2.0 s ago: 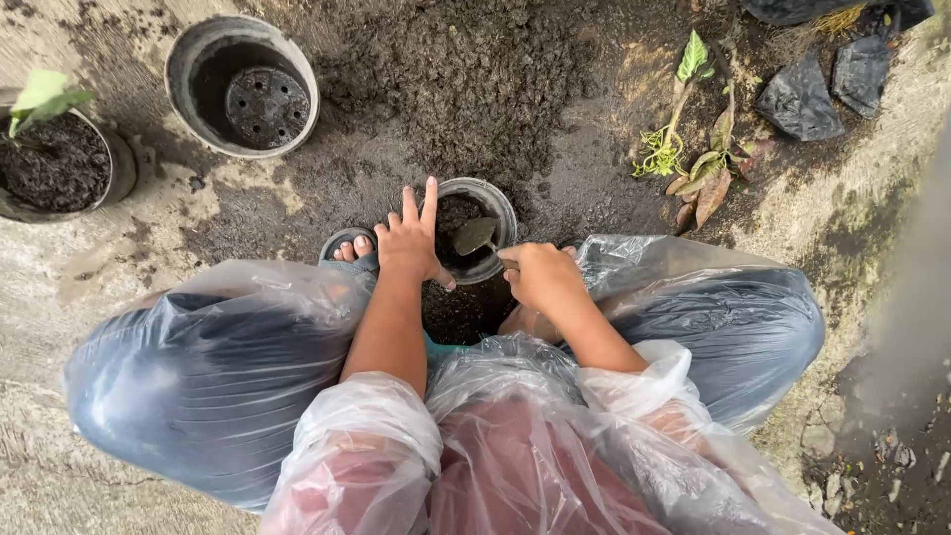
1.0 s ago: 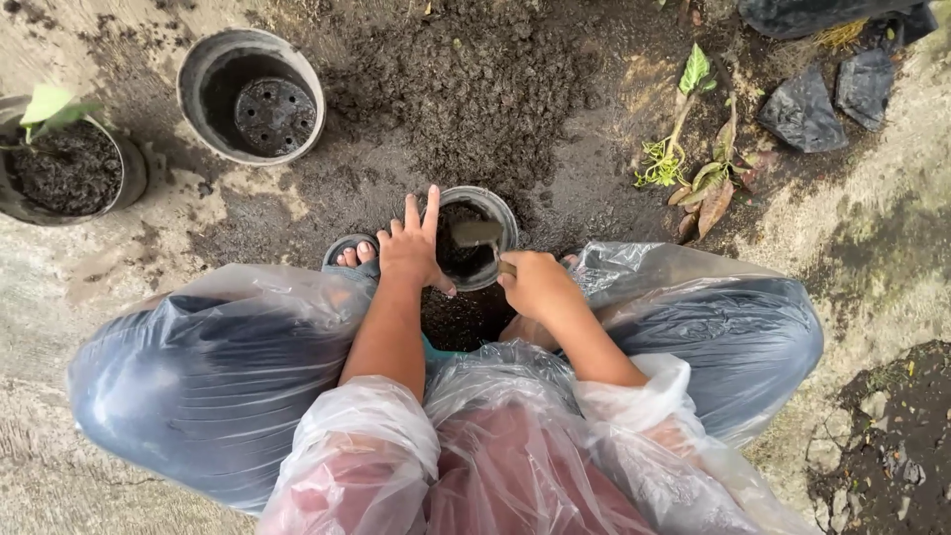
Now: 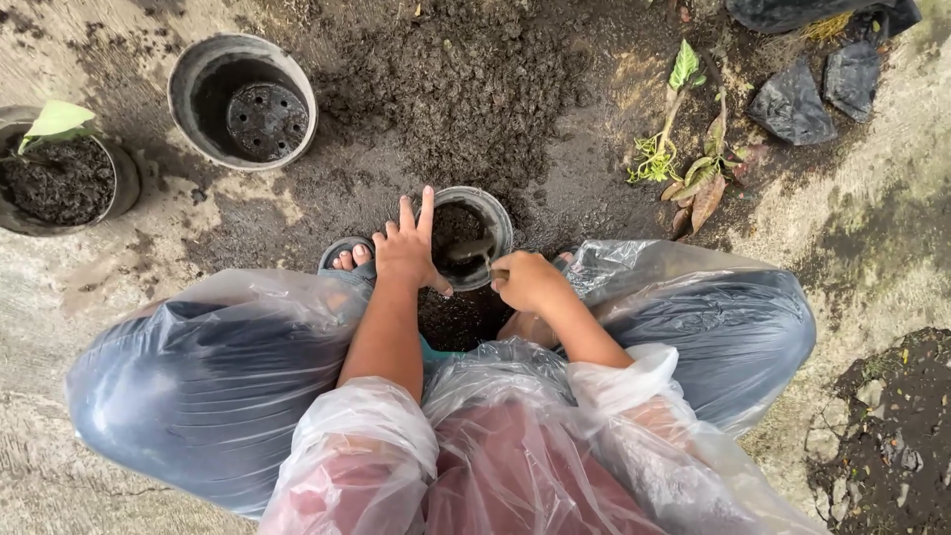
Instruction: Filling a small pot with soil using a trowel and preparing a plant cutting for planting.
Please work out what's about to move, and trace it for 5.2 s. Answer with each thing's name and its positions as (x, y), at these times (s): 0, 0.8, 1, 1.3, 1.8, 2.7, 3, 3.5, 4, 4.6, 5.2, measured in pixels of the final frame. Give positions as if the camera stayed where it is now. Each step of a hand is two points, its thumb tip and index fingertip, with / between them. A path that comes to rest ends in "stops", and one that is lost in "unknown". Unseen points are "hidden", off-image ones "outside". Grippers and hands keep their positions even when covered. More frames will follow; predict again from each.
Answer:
small metal trowel with wooden handle: (475, 250) (475, 245) (475, 249) (476, 239) (484, 231) (468, 237) (468, 238) (480, 222) (477, 258) (477, 227) (480, 245)
right hand: (496, 281)/(495, 270) (493, 274)/(494, 264) (494, 278)/(494, 270) (492, 272)/(494, 258) (504, 275)/(507, 257) (483, 273)/(480, 260) (488, 278)/(483, 262) (515, 224)/(513, 225) (511, 298)/(500, 275) (501, 276)/(490, 250) (510, 289)/(499, 265)

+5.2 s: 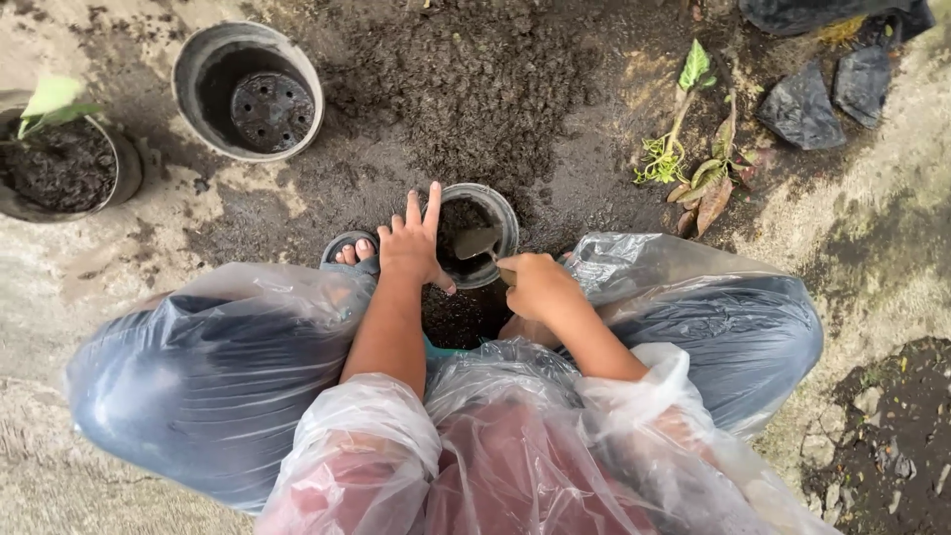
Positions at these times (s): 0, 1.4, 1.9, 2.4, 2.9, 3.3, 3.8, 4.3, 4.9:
right hand: (510, 289)/(500, 265) (512, 283)/(511, 260) (505, 282)/(500, 261) (502, 280)/(505, 256) (543, 254)/(539, 257) (498, 284)/(497, 265) (513, 278)/(521, 275) (504, 264)/(504, 240) (504, 260)/(503, 247)

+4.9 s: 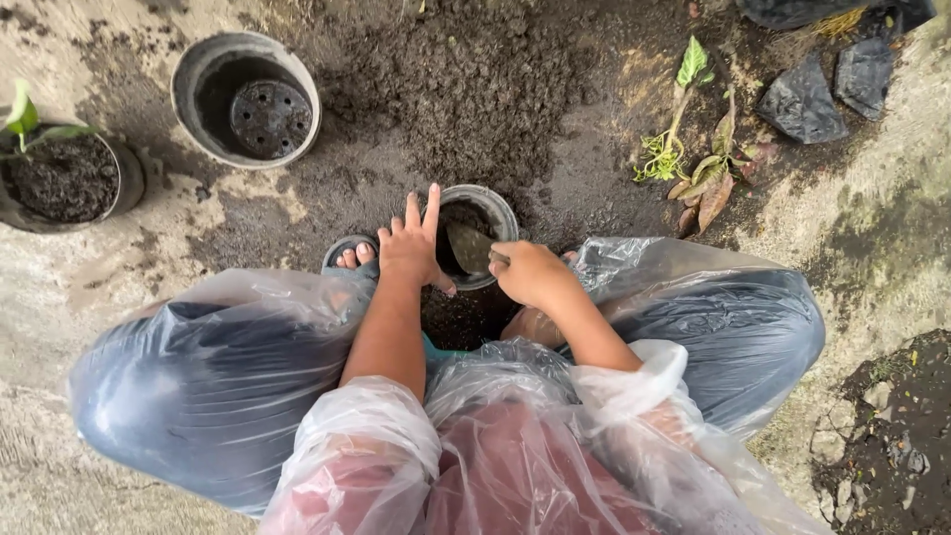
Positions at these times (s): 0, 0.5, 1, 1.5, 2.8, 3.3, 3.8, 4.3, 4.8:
small metal trowel with wooden handle: (474, 250) (472, 251) (474, 244) (476, 249) (487, 234) (480, 233) (483, 236) (489, 234) (477, 250)
right hand: (501, 260)/(501, 248) (489, 267)/(489, 249) (491, 268)/(489, 247) (494, 262)/(497, 246) (521, 266)/(510, 264) (519, 272)/(506, 279) (506, 282)/(492, 260) (510, 270)/(500, 261) (494, 289)/(496, 265)

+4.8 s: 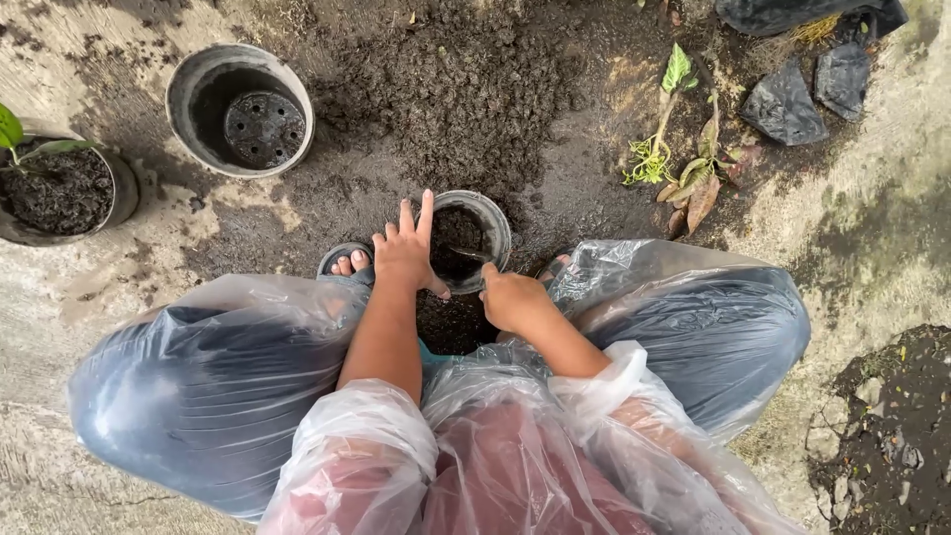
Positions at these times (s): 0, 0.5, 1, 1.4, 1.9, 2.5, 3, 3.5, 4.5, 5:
small metal trowel with wooden handle: (471, 256) (473, 245) (480, 250) (474, 244) (480, 250) (479, 252) (477, 246) (474, 249) (480, 236) (472, 240)
right hand: (489, 294)/(491, 270) (487, 289)/(487, 275) (499, 287)/(497, 274) (492, 286)/(490, 270) (498, 288)/(495, 274) (501, 287)/(496, 275) (494, 287)/(492, 273) (506, 286)/(497, 273) (494, 272)/(493, 258) (492, 272)/(489, 262)

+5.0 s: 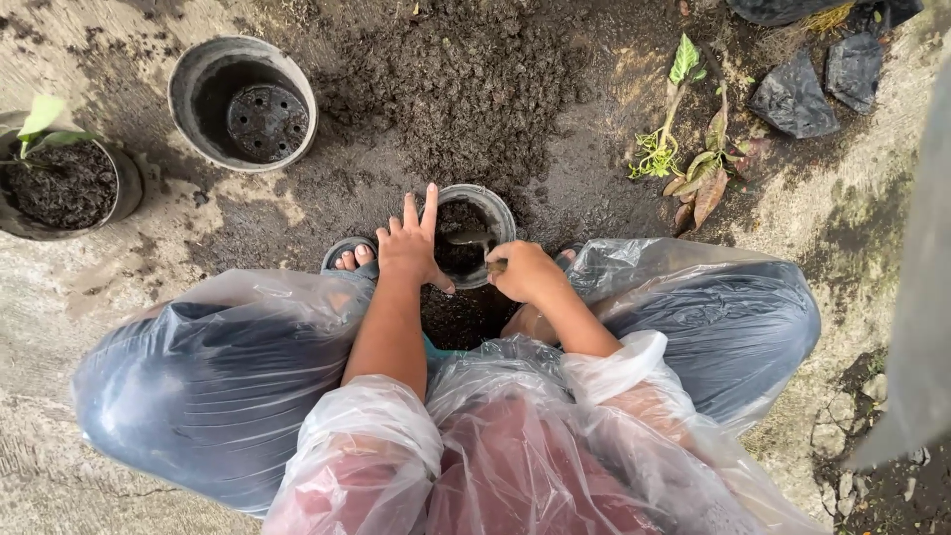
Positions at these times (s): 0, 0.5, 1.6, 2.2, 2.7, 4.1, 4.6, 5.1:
small metal trowel with wooden handle: (474, 239) (485, 238) (536, 195) (548, 205) (550, 232) (552, 201) (544, 224) (475, 237)
left hand: (448, 291)/(427, 185) (447, 292)/(426, 184) (448, 255)/(412, 176) (483, 209)/(460, 222) (498, 201)/(485, 197) (458, 170)/(438, 181) (448, 163)/(431, 181) (459, 164)/(436, 174)
right hand: (494, 272)/(491, 261) (521, 265)/(511, 255) (557, 260)/(562, 244) (547, 233)/(565, 227) (564, 265)/(574, 256) (566, 246)/(567, 240) (602, 263)/(591, 252) (503, 270)/(502, 250)

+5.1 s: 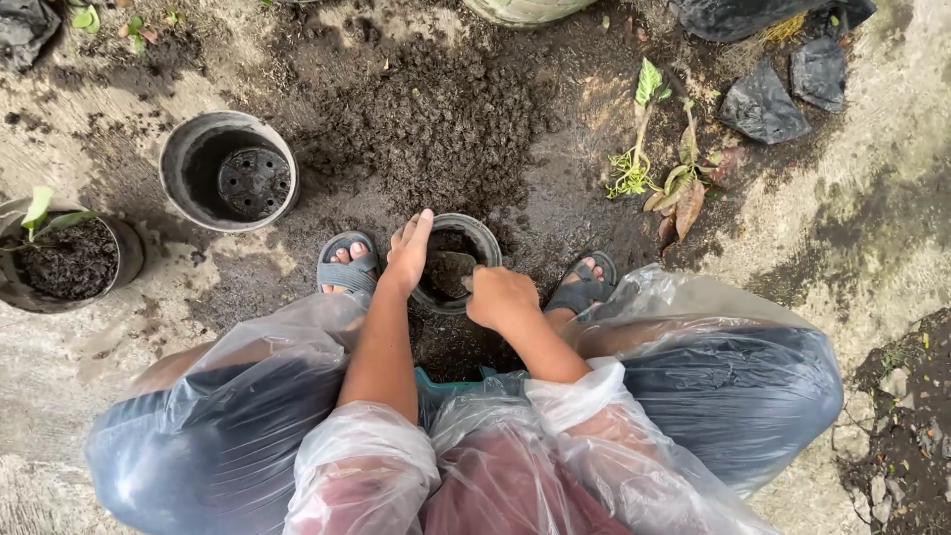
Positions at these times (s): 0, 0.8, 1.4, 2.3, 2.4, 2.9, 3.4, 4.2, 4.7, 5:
small metal trowel with wooden handle: (453, 273) (454, 275) (458, 266) (470, 249) (469, 245) (470, 248) (467, 244) (470, 240) (472, 238) (485, 251)
left hand: (431, 206)/(414, 215) (432, 209)/(415, 214) (435, 213)/(414, 217) (399, 196)/(398, 213) (400, 195)/(397, 215) (406, 195)/(391, 227) (405, 202)/(390, 228) (404, 200)/(392, 220) (398, 221)/(384, 223) (441, 301)/(388, 224)
right hand: (483, 303)/(482, 282) (482, 290)/(474, 276) (479, 274)/(481, 270) (493, 300)/(497, 290) (493, 296)/(498, 290) (500, 297)/(510, 301) (499, 296)/(506, 298) (504, 290)/(501, 272) (508, 291)/(507, 282) (511, 288)/(526, 287)

